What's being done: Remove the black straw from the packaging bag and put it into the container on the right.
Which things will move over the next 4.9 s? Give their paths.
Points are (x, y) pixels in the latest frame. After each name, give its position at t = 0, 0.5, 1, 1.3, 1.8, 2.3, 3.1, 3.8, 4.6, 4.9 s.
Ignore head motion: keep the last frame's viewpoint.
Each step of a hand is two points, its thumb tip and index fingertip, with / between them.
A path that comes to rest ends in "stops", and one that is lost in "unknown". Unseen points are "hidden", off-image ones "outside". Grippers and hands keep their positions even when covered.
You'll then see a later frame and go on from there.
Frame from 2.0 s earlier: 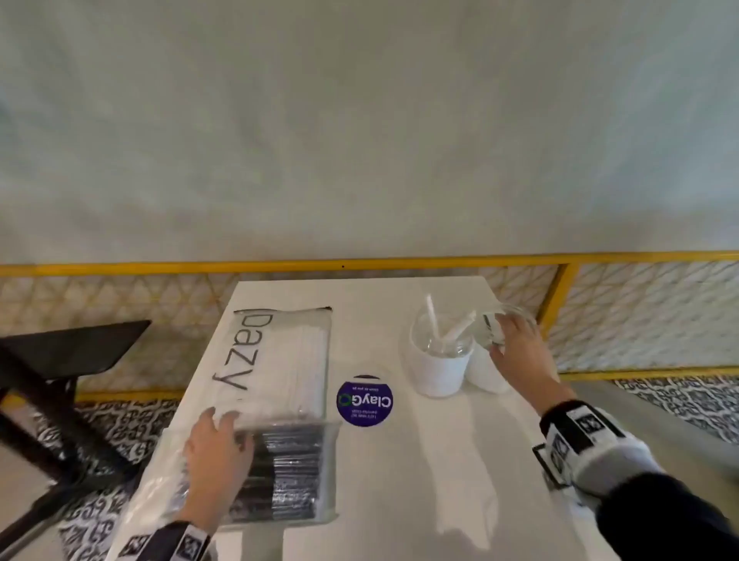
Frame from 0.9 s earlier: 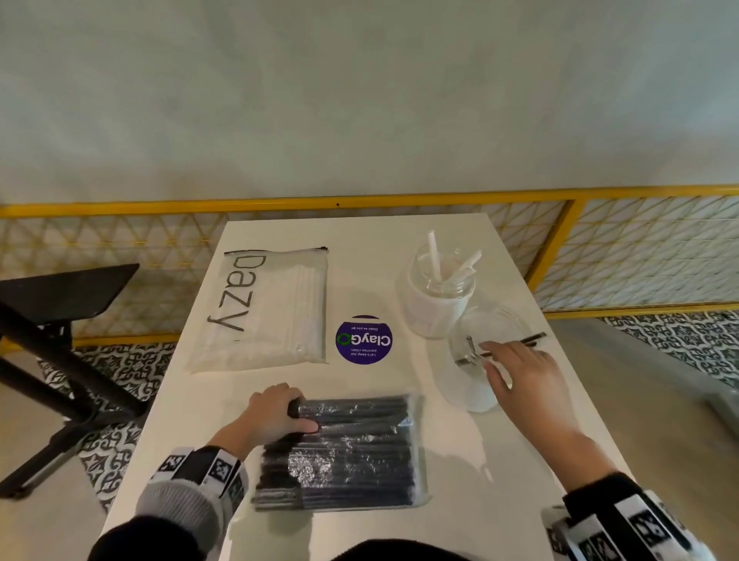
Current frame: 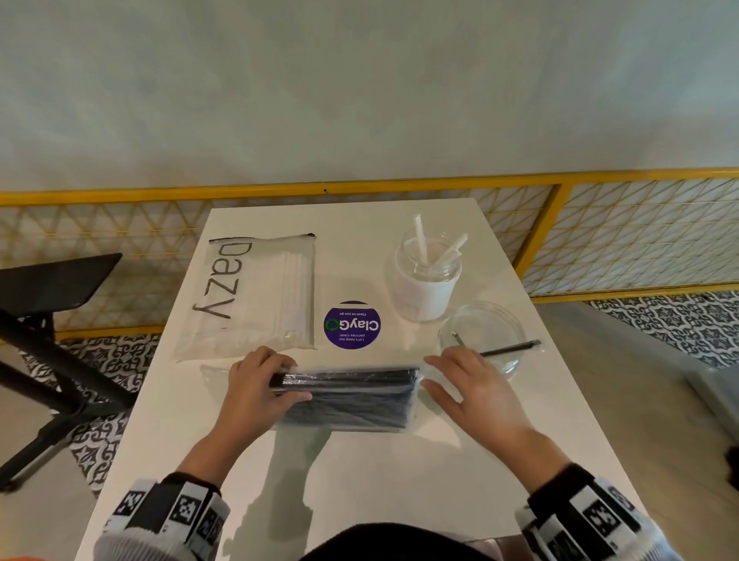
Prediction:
clear plastic zip bag: (323, 397) (315, 398) (374, 396) (377, 397) (368, 397) (374, 399) (384, 411) stops
bunch of wrapped black straws: hidden hidden hidden hidden hidden hidden (393, 392) (548, 269) (486, 320) (484, 322)
left hand: (312, 396)/(296, 373) (407, 377)/(399, 364) (316, 363)/(314, 367) (282, 362)/(281, 364) (289, 365)/(291, 366) (277, 385)/(315, 383) (297, 388)/(317, 370) (301, 386)/(322, 369) stops
right hand: (429, 377)/(429, 359) (421, 371)/(421, 369) (475, 375)/(474, 372) (478, 368)/(476, 356) (395, 396)/(394, 399) (382, 394)/(401, 407) (357, 401)/(357, 384) (511, 243)/(519, 253) (477, 307)/(519, 252) (521, 332)/(561, 300)

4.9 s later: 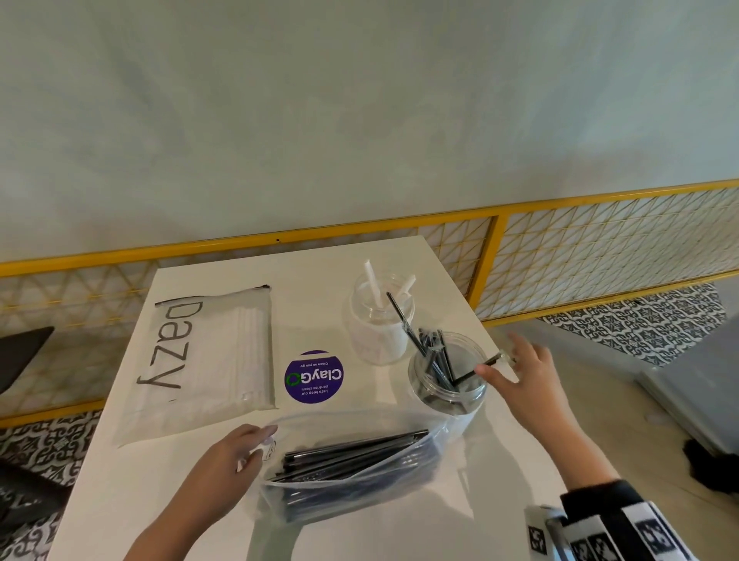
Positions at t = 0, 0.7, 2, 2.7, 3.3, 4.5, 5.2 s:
bunch of wrapped black straws: hidden hidden (355, 461) (359, 461) (364, 454) (465, 329) (463, 341)
left hand: (260, 453)/(281, 428) (255, 455)/(278, 431) (265, 461)/(291, 414) (263, 462)/(287, 419) (269, 461)/(295, 421) (283, 448)/(291, 418) (280, 451)/(289, 423)
right hand: (474, 367)/(506, 331) (394, 393)/(424, 304) (335, 479)/(334, 457) (333, 479)/(333, 448) (344, 471)/(342, 451) (433, 334)/(442, 326) (431, 347)/(452, 319)

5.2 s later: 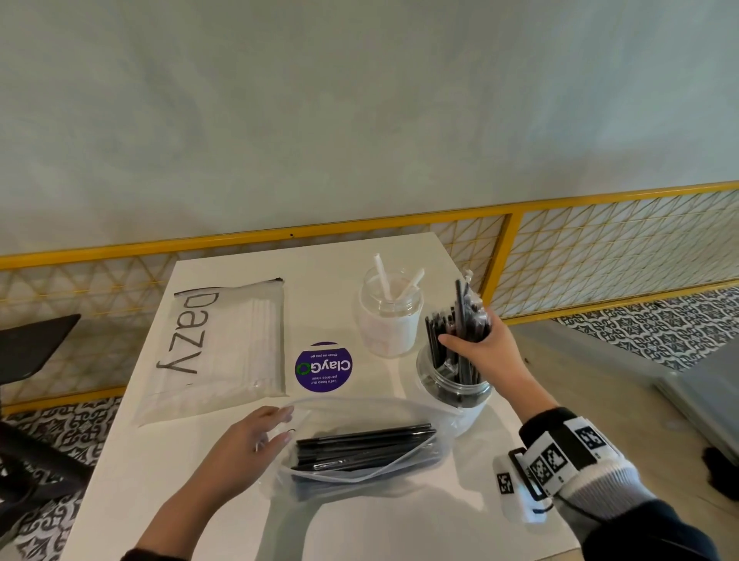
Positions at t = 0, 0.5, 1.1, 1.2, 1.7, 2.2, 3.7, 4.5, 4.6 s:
bunch of wrapped black straws: (469, 333) (456, 349) (451, 348) (451, 348) hidden hidden hidden hidden hidden
bunch of wrapped black straws: hidden hidden hidden hidden hidden (367, 453) (465, 336) (445, 344) hidden
left hand: (289, 432)/(298, 407) (286, 435)/(295, 409) (288, 433)/(297, 406) (289, 432)/(297, 405) (289, 441)/(300, 408) (279, 458)/(304, 415) (281, 444)/(306, 404) stops
right hand: (438, 337)/(459, 311) (445, 324)/(455, 318) (429, 366)/(447, 360) (433, 355)/(448, 358) (376, 352)/(386, 338) (334, 483)/(333, 447) (440, 329)/(451, 320) (429, 323)/(427, 293) (381, 362)/(373, 352)

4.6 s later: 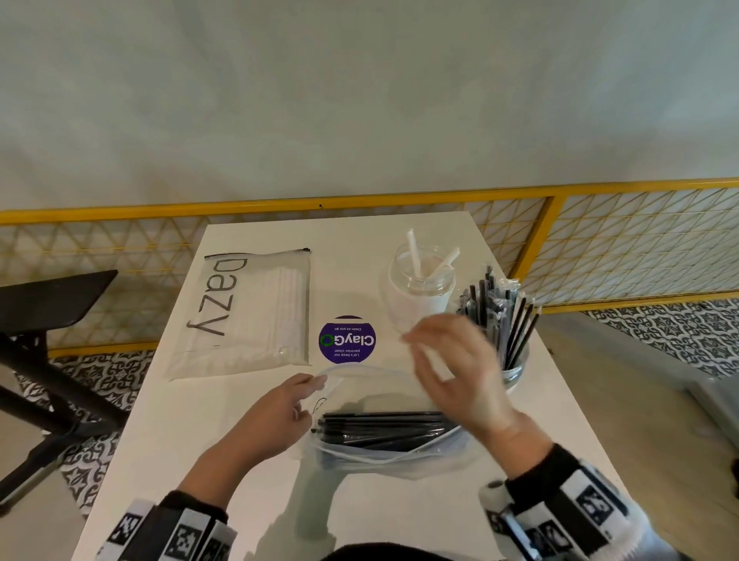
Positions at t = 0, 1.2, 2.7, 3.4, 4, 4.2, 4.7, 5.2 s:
bunch of wrapped black straws: hidden (392, 411) (497, 307) (489, 315) hidden hidden hidden hidden
right hand: (414, 341)/(406, 330) (358, 435)/(364, 404) (462, 306)/(484, 295) (470, 278)/(470, 258) (411, 339)/(407, 315) (355, 422)/(351, 401) (365, 442)/(364, 422) (368, 417)/(365, 413)

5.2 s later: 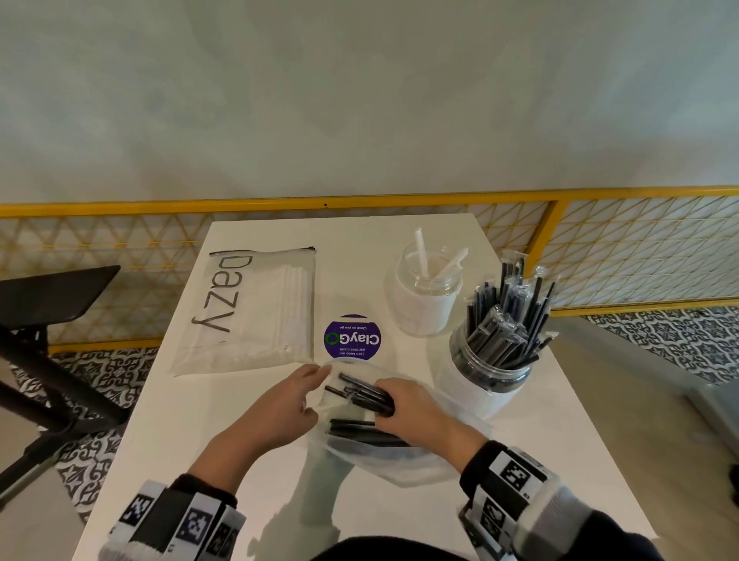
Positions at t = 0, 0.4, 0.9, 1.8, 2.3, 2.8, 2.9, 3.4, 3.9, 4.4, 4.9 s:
clear plastic zip bag: (398, 428) (395, 418) (398, 412) (444, 425) (444, 425) (444, 425) (444, 425) (444, 425) (444, 425) (390, 431) (384, 440)
bunch of wrapped black straws: (398, 407) (509, 299) (581, 264) (553, 267) (582, 261) (520, 296) (527, 297) (514, 310) hidden hidden hidden
bunch of wrapped black straws: hidden (416, 428) (416, 428) (416, 428) (416, 428) (416, 428) (416, 428) (416, 428) (416, 428) (379, 421) (391, 437)
left hand: (310, 411)/(334, 364) (309, 404)/(331, 359) (312, 402)/(332, 361) (461, 367)/(441, 299) (513, 367)/(503, 288) (515, 367)/(508, 302) (508, 365)/(498, 300) (512, 370)/(507, 308) (427, 351)/(414, 321) (312, 429)/(334, 379) (294, 439)/(337, 376)
right hand: (377, 415)/(374, 411) (469, 288)/(473, 278) (546, 245)/(549, 243) (520, 251)/(532, 241) (554, 239)/(567, 231) (474, 301)/(528, 238) (494, 266)/(584, 202) (485, 296)/(490, 252) (435, 385)/(434, 384) (375, 419)/(370, 406) (378, 434)/(368, 416)

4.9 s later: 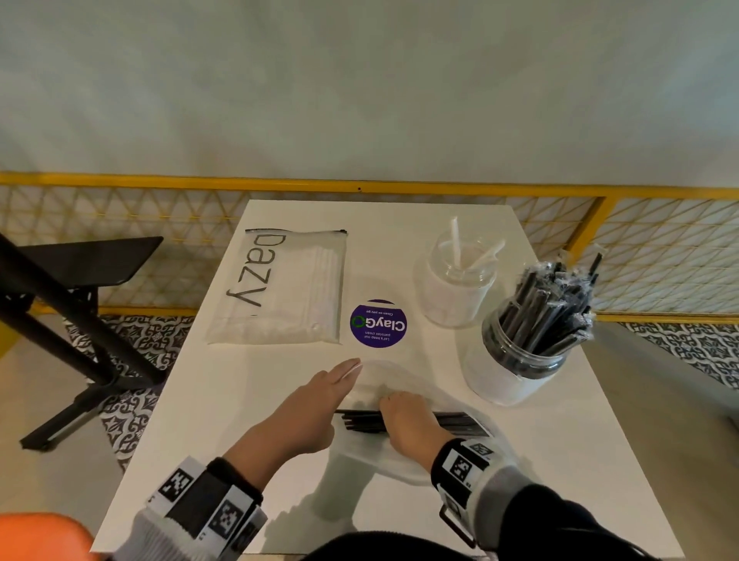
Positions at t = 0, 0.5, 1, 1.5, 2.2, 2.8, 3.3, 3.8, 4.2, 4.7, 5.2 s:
clear plastic zip bag: (404, 425) (394, 418) (402, 417) (402, 417) (402, 417) (402, 417) (402, 417) (402, 417) (402, 417) (402, 417) (382, 415)
bunch of wrapped black straws: (410, 423) (415, 405) (629, 282) (628, 257) (559, 294) (551, 304) (556, 308) (563, 302) (561, 309) (542, 314) hidden
left hand: (318, 413)/(362, 357) (313, 394)/(347, 347) (352, 328)/(366, 334) (552, 366)/(542, 275) (554, 356)/(544, 293) (549, 363)/(537, 303) (560, 370)/(533, 289) (558, 371)/(523, 291) (554, 372)/(522, 289) (540, 370)/(506, 289) (406, 448)/(363, 416)
right hand: (398, 419)/(389, 401) (388, 405)/(386, 396) (599, 252)/(608, 260) (593, 237)/(611, 238) (535, 291)/(548, 289) (564, 254)/(545, 241) (581, 268)/(646, 220) (559, 271)/(595, 235) (576, 264)/(619, 216) (542, 290)/(542, 256) (444, 468)/(428, 418)

